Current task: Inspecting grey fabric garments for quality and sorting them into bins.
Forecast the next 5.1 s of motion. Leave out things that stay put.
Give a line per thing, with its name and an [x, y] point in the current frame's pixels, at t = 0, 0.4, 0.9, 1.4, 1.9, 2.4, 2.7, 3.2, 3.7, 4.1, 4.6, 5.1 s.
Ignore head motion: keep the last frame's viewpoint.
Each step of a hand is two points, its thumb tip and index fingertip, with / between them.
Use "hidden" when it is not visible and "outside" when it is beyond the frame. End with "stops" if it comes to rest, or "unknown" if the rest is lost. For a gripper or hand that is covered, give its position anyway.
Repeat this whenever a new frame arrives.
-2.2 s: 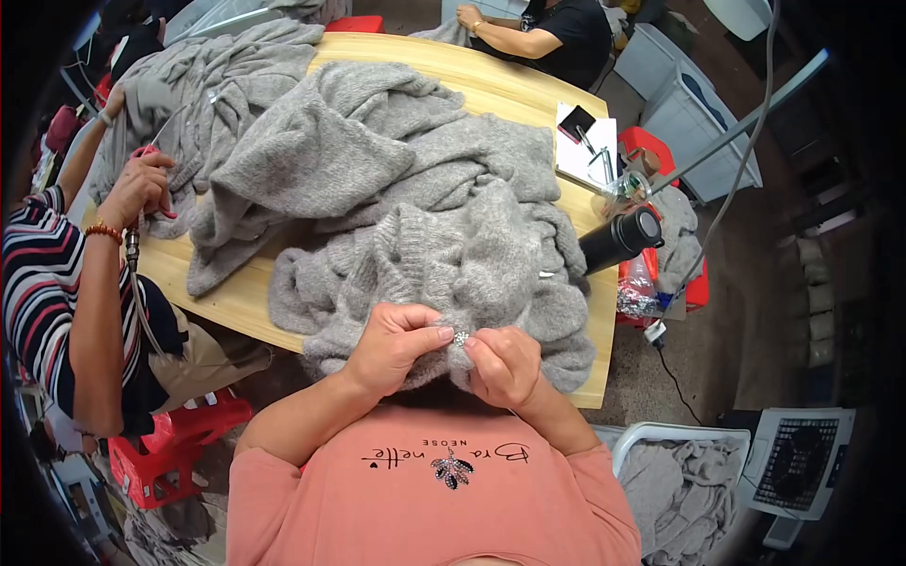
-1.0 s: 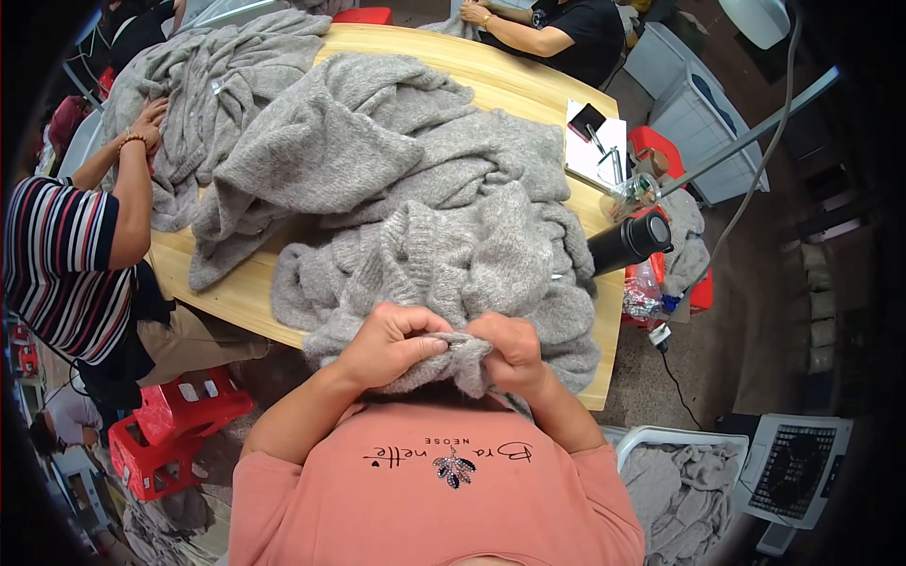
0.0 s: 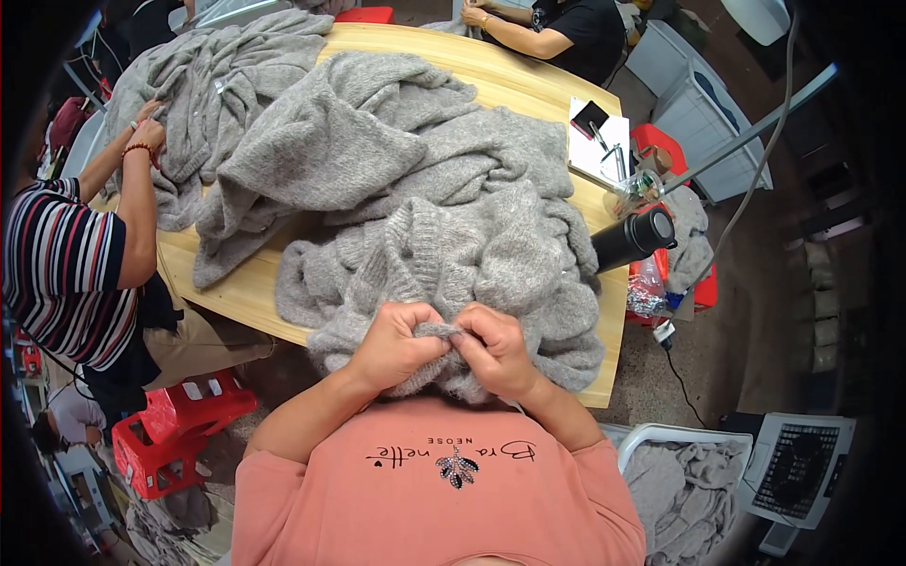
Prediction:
left hand: [448, 342]/[448, 338] [436, 325]/[439, 319] [447, 333]/[445, 329] [412, 310]/[425, 308] [449, 335]/[454, 328] [452, 340]/[457, 338] [443, 336]/[449, 327] [440, 341]/[446, 328] [441, 342]/[449, 338] [446, 357]/[454, 356] stops
right hand: [456, 335]/[457, 335] [456, 335]/[457, 333] [468, 332]/[473, 319] [515, 375]/[520, 339] [501, 396]/[503, 397] [472, 349]/[467, 344] [478, 340]/[461, 335] [479, 347]/[464, 334] [473, 348]/[467, 336] [477, 367]/[468, 356] [470, 357]/[467, 343] [478, 367]/[470, 355]

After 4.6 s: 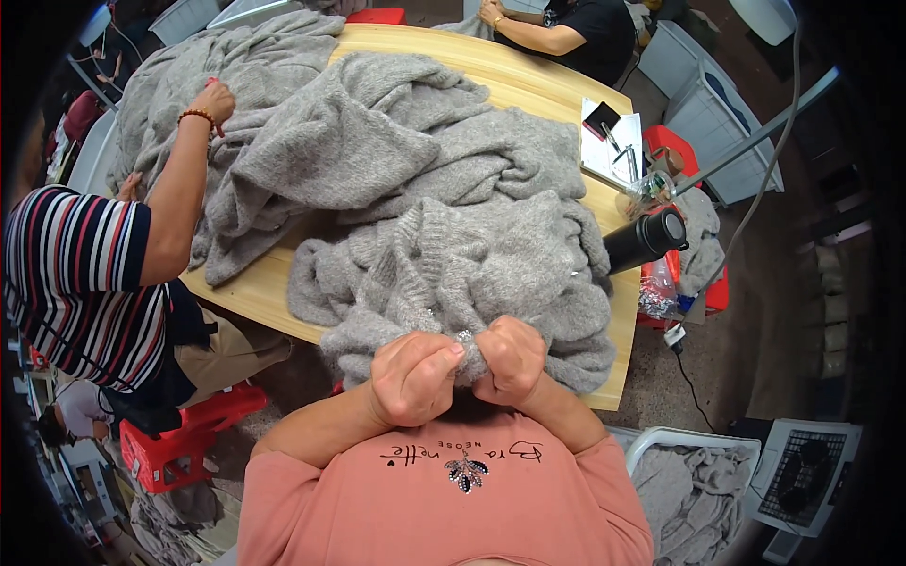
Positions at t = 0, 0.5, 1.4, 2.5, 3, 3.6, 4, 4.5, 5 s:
right hand: [481, 355]/[478, 340] [488, 365]/[480, 352] [490, 351]/[485, 332] [489, 358]/[481, 350] [507, 355]/[490, 345] [490, 362]/[489, 356] [503, 366]/[492, 357] [521, 382]/[507, 341] [467, 354]/[466, 348]

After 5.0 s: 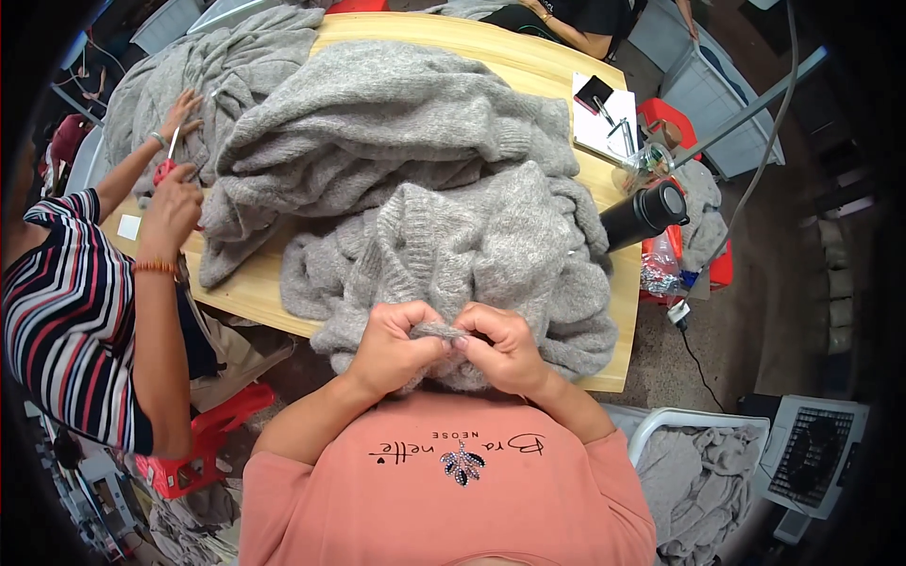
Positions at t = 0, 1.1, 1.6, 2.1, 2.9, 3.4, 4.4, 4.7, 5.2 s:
grey knit cardigan: [460, 269] [471, 268] [508, 268] [497, 276] [474, 274] [460, 266] [467, 266] [463, 267] [477, 295]
left hand: [448, 345]/[443, 342] [424, 333]/[438, 318] [428, 354]/[427, 350] [373, 272]/[387, 275] [441, 318]/[446, 319] [447, 323]/[453, 316] [436, 335]/[447, 330] [448, 340]/[462, 334] [458, 287]/[479, 273]
right hand: [458, 345]/[458, 338] [450, 366]/[465, 363] [471, 339]/[474, 334] [510, 337]/[518, 306] [480, 370]/[477, 365] [471, 340]/[463, 331] [479, 346]/[471, 333] [484, 335]/[477, 319] [508, 401]/[500, 388]

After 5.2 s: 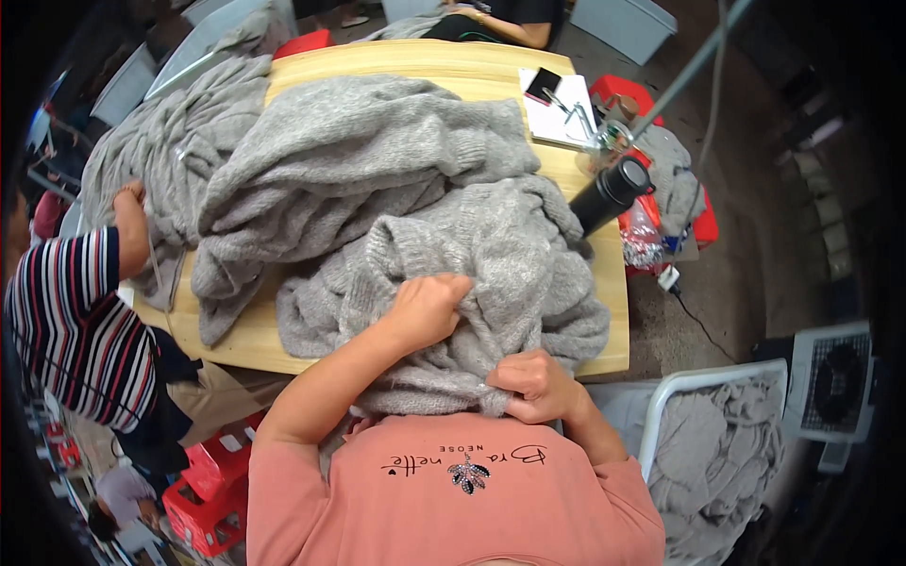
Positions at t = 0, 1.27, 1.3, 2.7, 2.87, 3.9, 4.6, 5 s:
grey knit cardigan: [460, 304] [610, 442] [631, 448] [711, 465] stops
grey knit cardigan: hidden [687, 397] [687, 397] [687, 397] [562, 354] [464, 292] [481, 311] [549, 308]
left hand: [443, 301]/[460, 284] [700, 302]/[683, 298] [748, 335]/[736, 329] [505, 331]/[510, 313] [414, 283]/[413, 264] [383, 360]/[381, 349] [438, 337]/[435, 349] [440, 370]/[437, 360]
right hand: [512, 398]/[501, 387] [585, 461]/[596, 446] [580, 473]/[592, 448] [602, 432]/[608, 421] [556, 416]/[563, 401] [572, 327]/[570, 316] [453, 357]/[452, 335] [445, 377]/[439, 365]

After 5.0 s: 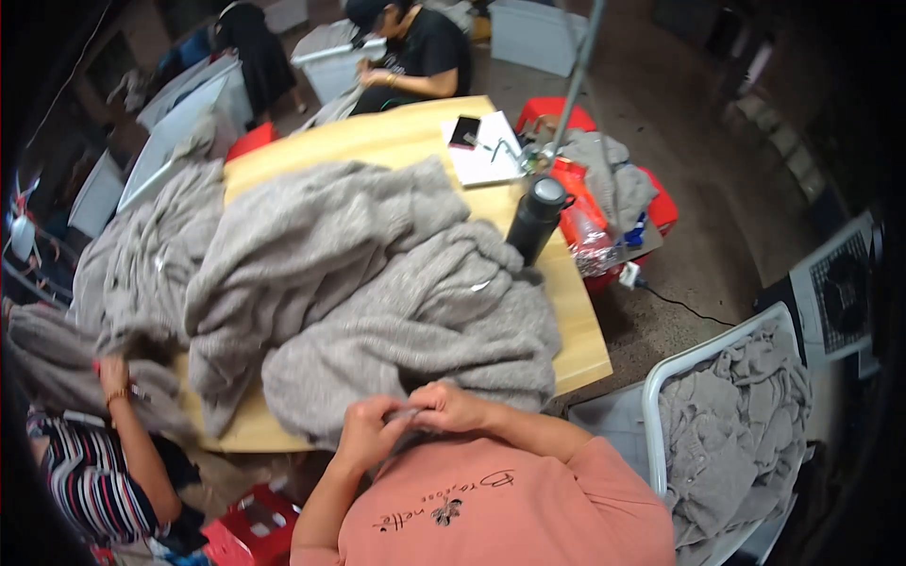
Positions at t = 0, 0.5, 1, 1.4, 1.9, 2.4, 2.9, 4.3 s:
grey knit cardigan: [425, 340] [465, 323] [421, 329] [390, 337] [380, 340] [391, 338] [383, 342] [366, 325]
left hand: [409, 418]/[405, 410] [395, 412]/[393, 411] [404, 416]/[400, 416] [409, 421]/[409, 419] [407, 409]/[406, 409] [359, 368]/[358, 370] [344, 362]/[352, 358] [412, 397]/[414, 390]
right hand: [416, 423]/[408, 414] [403, 413]/[404, 404] [410, 413]/[410, 409] [412, 417]/[414, 413] [411, 402]/[412, 395] [465, 390]/[450, 372] [482, 389]/[469, 366] [425, 395]/[419, 390]

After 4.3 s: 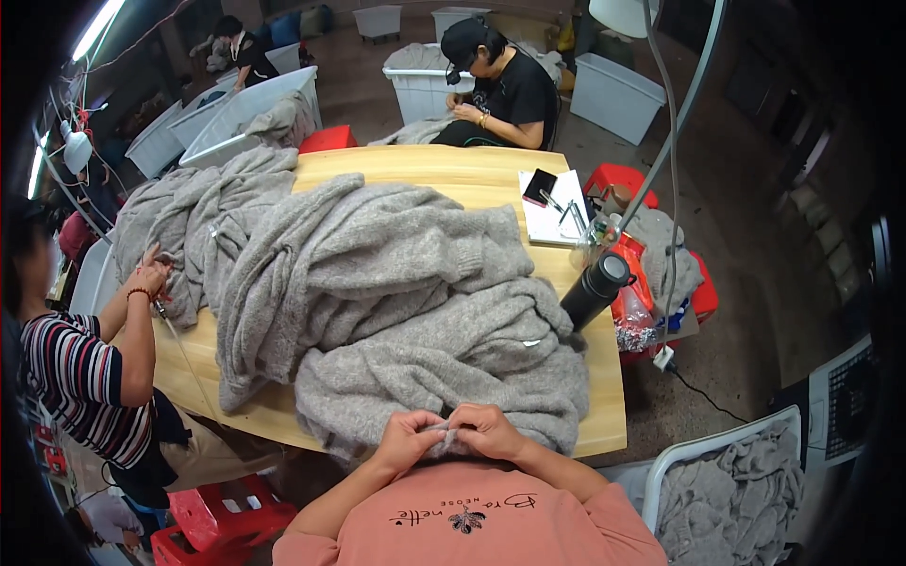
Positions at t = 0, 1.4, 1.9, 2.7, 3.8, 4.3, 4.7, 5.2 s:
grey knit cardigan: [453, 371] [449, 376] [446, 383] [434, 377] [449, 370] [449, 370] [447, 373] [440, 366]
left hand: [444, 433]/[447, 428] [440, 431]/[439, 426] [443, 437]/[445, 435] [426, 408]/[428, 410] [449, 430]/[448, 426] [459, 424]/[459, 426] [456, 430]/[455, 429] [458, 410]/[456, 411]
right hand: [457, 435]/[452, 429] [459, 437]/[454, 433] [460, 440]/[454, 445] [484, 401]/[478, 391] [458, 423]/[458, 423] [469, 421]/[469, 419] [462, 427]/[462, 429] [462, 402]/[464, 404]

